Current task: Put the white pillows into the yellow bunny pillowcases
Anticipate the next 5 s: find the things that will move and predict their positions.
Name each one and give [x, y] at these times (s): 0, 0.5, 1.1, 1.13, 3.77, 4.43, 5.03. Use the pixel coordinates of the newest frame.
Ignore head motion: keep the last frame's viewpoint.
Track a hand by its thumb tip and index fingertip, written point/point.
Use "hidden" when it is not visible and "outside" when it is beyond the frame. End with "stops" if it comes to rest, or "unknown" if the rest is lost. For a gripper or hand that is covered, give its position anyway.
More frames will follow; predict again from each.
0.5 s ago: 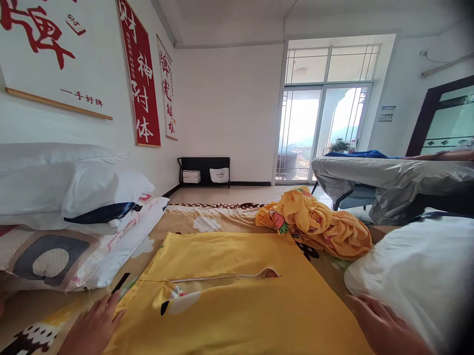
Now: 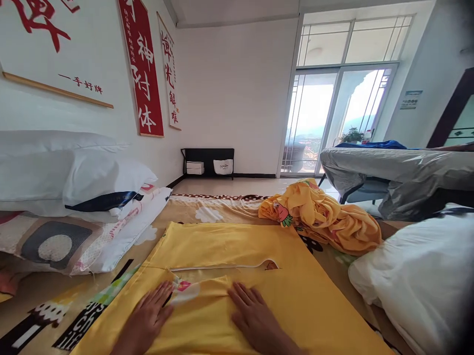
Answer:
yellow bunny pillowcase: [226, 286] [226, 292] [231, 268] [231, 268] [226, 286] [228, 264] [230, 274]
right hand: [233, 314]/[229, 291] [332, 318]/[329, 296] [214, 244]/[212, 236] [217, 241]/[216, 234] [299, 321]/[288, 299] unknown

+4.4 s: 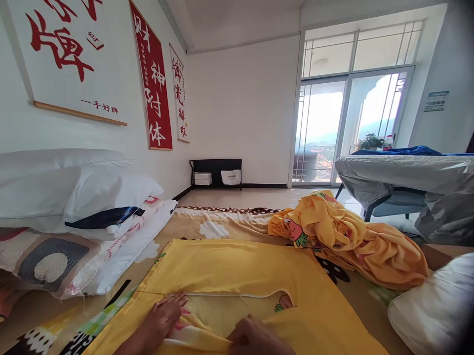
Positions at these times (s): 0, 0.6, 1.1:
yellow bunny pillowcase: [233, 291] [235, 306] [240, 303]
left hand: [181, 312]/[189, 299] [198, 319]/[211, 312] [229, 268]/[229, 259]

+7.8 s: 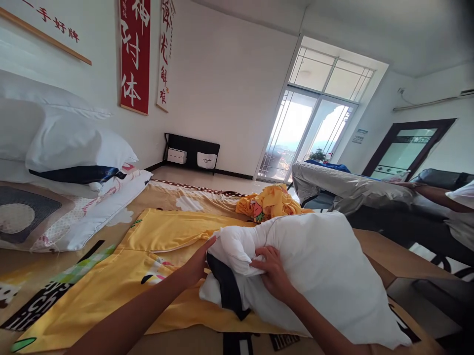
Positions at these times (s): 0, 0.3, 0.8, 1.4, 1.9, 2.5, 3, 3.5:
yellow bunny pillowcase: [152, 266] [152, 266] [152, 266] [152, 266] [152, 266] [137, 277] [140, 280] [144, 285]
white pillow with navy band: [307, 276] [315, 276] [306, 270] [317, 272] [323, 276] [274, 255] [262, 249] [263, 251]
left hand: [214, 236]/[223, 246] [225, 251]/[220, 245] unknown
right hand: [262, 267]/[246, 264] [251, 289]/[230, 281] [245, 281]/[227, 276] [228, 305]/[230, 263] [254, 256]/[247, 240] [222, 220]/[220, 220] [210, 243]/[205, 233] [188, 252]/[187, 248]

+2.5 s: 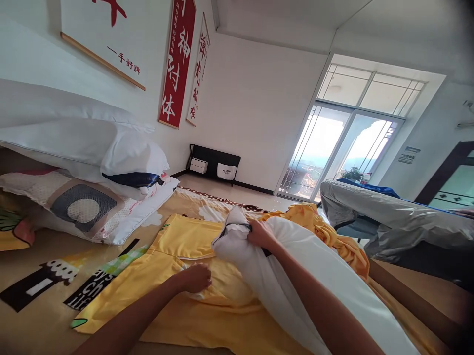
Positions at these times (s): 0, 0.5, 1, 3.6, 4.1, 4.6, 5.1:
yellow bunny pillowcase: [174, 281] [170, 286] [173, 292] [187, 251] [185, 284] [192, 270] [189, 269]
white pillow with navy band: [311, 286] [293, 276] [295, 278] [286, 266] [287, 274] [290, 274] [294, 281]
left hand: [212, 286]/[205, 289] [199, 259]/[202, 256] [206, 233]/[203, 237] [216, 283]/[215, 284] [214, 226]/[213, 227] [221, 245]/[223, 238] [219, 276]/[218, 276]
right hand: [250, 236]/[247, 235] [234, 258]/[229, 247] [213, 264]/[211, 259] [229, 249]/[229, 239] [219, 258]/[213, 254] [226, 239]/[222, 233] [260, 314]/[243, 298]

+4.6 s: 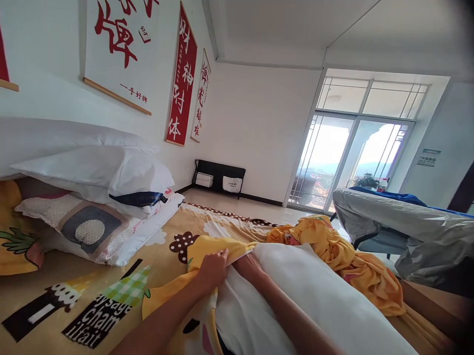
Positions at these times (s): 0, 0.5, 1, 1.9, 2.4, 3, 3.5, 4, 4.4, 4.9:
yellow bunny pillowcase: [194, 296] [189, 294] [200, 290] [194, 286] [197, 282] [204, 329] [198, 287] [194, 322] [196, 277] [211, 271]
white pillow with navy band: [304, 301] [308, 311] [315, 306] [304, 309] [305, 316] [312, 319] [301, 324] [317, 325] [327, 341] hidden
left hand: [226, 265]/[227, 258] [224, 303]/[222, 302] outside outside/[230, 339] [231, 353]/[216, 339] [239, 311]/[224, 307] [229, 308]/[220, 313] [226, 257]/[229, 252] [245, 249]/[248, 245] [272, 276]/[276, 271]
right hand: [231, 259]/[226, 252] [271, 353]/[250, 331] [253, 298]/[241, 298] [236, 312]/[224, 315] [224, 312]/[223, 313] [236, 345]/[223, 339] [262, 266]/[264, 257] [268, 283]/[269, 273] [266, 314]/[250, 293] unknown

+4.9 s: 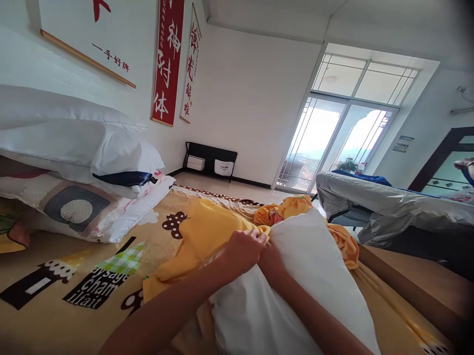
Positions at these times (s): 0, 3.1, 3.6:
yellow bunny pillowcase: [201, 242] [201, 281] [188, 274]
left hand: [256, 243]/[259, 239] [184, 272]/[189, 267] [159, 282]/[157, 287]

